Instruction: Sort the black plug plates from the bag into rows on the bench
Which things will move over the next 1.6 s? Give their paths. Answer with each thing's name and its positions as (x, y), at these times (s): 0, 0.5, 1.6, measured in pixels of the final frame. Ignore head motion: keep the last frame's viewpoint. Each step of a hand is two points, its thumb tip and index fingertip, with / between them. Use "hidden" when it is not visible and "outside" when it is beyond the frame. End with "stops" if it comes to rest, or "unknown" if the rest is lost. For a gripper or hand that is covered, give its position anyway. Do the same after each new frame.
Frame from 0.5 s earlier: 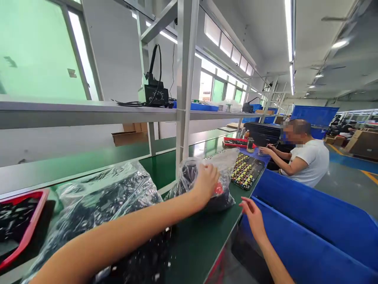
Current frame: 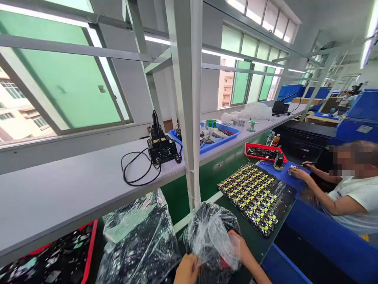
clear plastic bag of black and red parts: (211, 241) (216, 228) (227, 217)
left hand: (194, 264)/(198, 270) (191, 197)/(187, 195) (175, 182)/(171, 185)
right hand: (220, 236)/(225, 242) (246, 200)/(264, 222) (252, 162)/(251, 170)

